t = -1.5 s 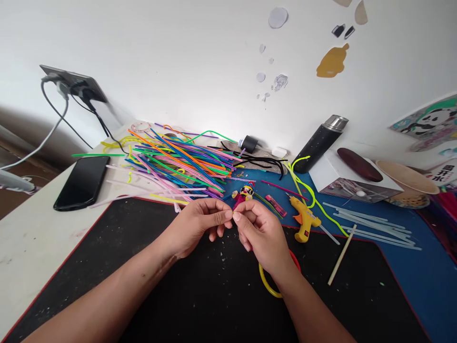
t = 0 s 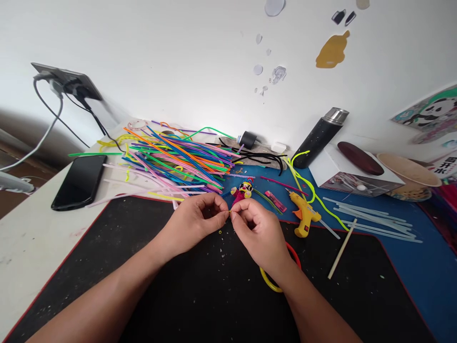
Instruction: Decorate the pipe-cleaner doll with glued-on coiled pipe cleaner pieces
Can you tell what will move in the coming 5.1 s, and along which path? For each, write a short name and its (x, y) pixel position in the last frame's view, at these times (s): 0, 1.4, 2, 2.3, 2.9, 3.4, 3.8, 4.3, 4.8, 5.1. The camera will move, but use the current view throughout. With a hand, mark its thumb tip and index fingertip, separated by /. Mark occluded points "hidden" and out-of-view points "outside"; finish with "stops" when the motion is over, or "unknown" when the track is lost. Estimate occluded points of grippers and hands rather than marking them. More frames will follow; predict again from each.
left hand: (229, 215)/(226, 217) (219, 222)/(222, 223) (237, 216)/(228, 217) (237, 215)/(228, 215) (234, 215)/(224, 217) (234, 216)/(227, 217) (230, 210)/(221, 213) (231, 212)/(223, 219) stops

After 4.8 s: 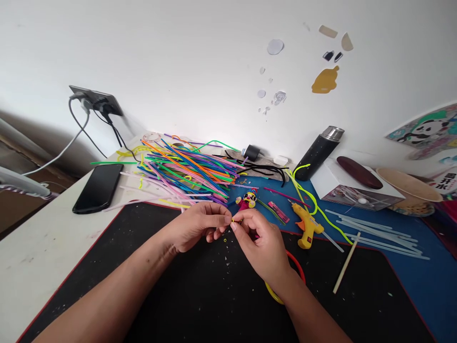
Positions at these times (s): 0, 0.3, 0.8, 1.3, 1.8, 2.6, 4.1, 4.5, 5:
left hand: (237, 220)/(230, 224) (235, 221)/(228, 225) (236, 222)/(226, 226) (231, 225)/(224, 228) (231, 225)/(224, 228) (229, 225)/(225, 226) (227, 227)/(224, 230) (230, 227)/(223, 229) (234, 223)/(227, 223)

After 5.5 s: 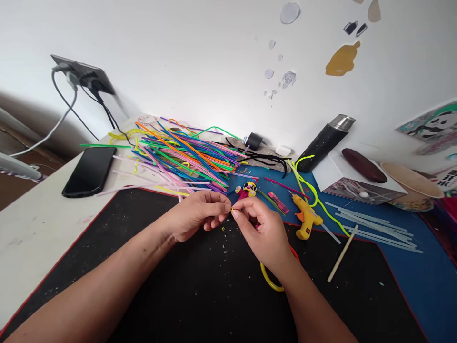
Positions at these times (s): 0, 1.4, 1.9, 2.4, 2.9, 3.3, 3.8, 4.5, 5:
right hand: (235, 211)/(233, 212) (233, 216)/(235, 220) (233, 215)/(235, 218) (236, 208)/(236, 213) (236, 212)/(235, 215) (236, 214)/(235, 215) (236, 216)/(236, 220) (235, 217)/(235, 222) (236, 213)/(232, 210)

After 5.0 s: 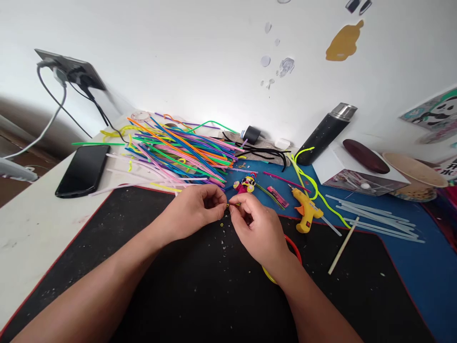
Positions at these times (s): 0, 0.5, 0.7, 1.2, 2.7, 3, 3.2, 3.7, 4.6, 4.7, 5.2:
tiny yellow pipe cleaner coil: (228, 204) (227, 205) (226, 205) (229, 207) hidden hidden hidden (218, 226) hidden hidden hidden
left hand: (229, 209)/(225, 210) (228, 208)/(222, 210) (228, 209)/(222, 212) (231, 208)/(225, 210) (213, 222)/(211, 229) (215, 221)/(212, 227) (216, 224)/(215, 229) (216, 221)/(216, 227) (217, 225)/(220, 223) stops
right hand: (233, 208)/(230, 206) (233, 209)/(228, 208) (232, 209)/(228, 209) (232, 211)/(232, 213) (230, 210)/(228, 212) (229, 211)/(226, 214) stops

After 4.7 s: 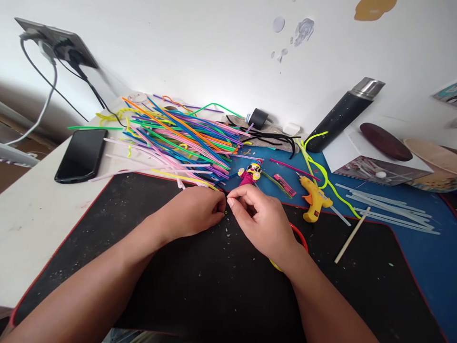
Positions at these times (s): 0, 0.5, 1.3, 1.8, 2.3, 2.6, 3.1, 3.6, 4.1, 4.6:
tiny yellow pipe cleaner coil: hidden hidden hidden (222, 213) (225, 204) (228, 197) (233, 185) (236, 190) (236, 193) (254, 178)
left hand: (221, 212)/(224, 211) (222, 210)/(221, 209) (221, 211)/(223, 213) (221, 209)/(222, 213) (222, 211)/(226, 213) (227, 203)/(225, 206) (240, 185)/(228, 186) (243, 192)/(233, 194) (243, 194)/(233, 196) (240, 178)/(229, 184)
right hand: (232, 200)/(229, 202) (231, 200)/(228, 203) (230, 202)/(228, 205) (231, 201)/(228, 204) (230, 202)/(227, 204) (231, 200)/(229, 204) (240, 188)/(238, 193) (239, 192)/(238, 197) (239, 194)/(238, 198) (255, 179)/(255, 186)

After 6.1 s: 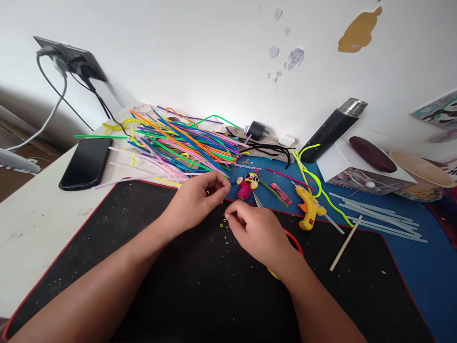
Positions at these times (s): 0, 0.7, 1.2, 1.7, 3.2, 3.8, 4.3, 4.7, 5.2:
yellow hot glue gun: (311, 207) (310, 206) (310, 205) (308, 202) (305, 203) (298, 207) stops
left hand: (231, 189)/(230, 191) (234, 184)/(228, 189) (231, 185)/(228, 187) (233, 188)/(231, 188) (254, 231)/(253, 229) (255, 232)/(252, 235) (253, 232)/(256, 236) (252, 232)/(251, 239) (257, 221)/(256, 226)
right hand: (231, 215)/(228, 219) (284, 186)/(283, 200) (308, 211)/(319, 224) (305, 210)/(315, 217) (308, 214)/(316, 216) (306, 218)/(310, 218) (302, 221)/(309, 223) (306, 220)/(312, 223) (303, 217)/(309, 221)

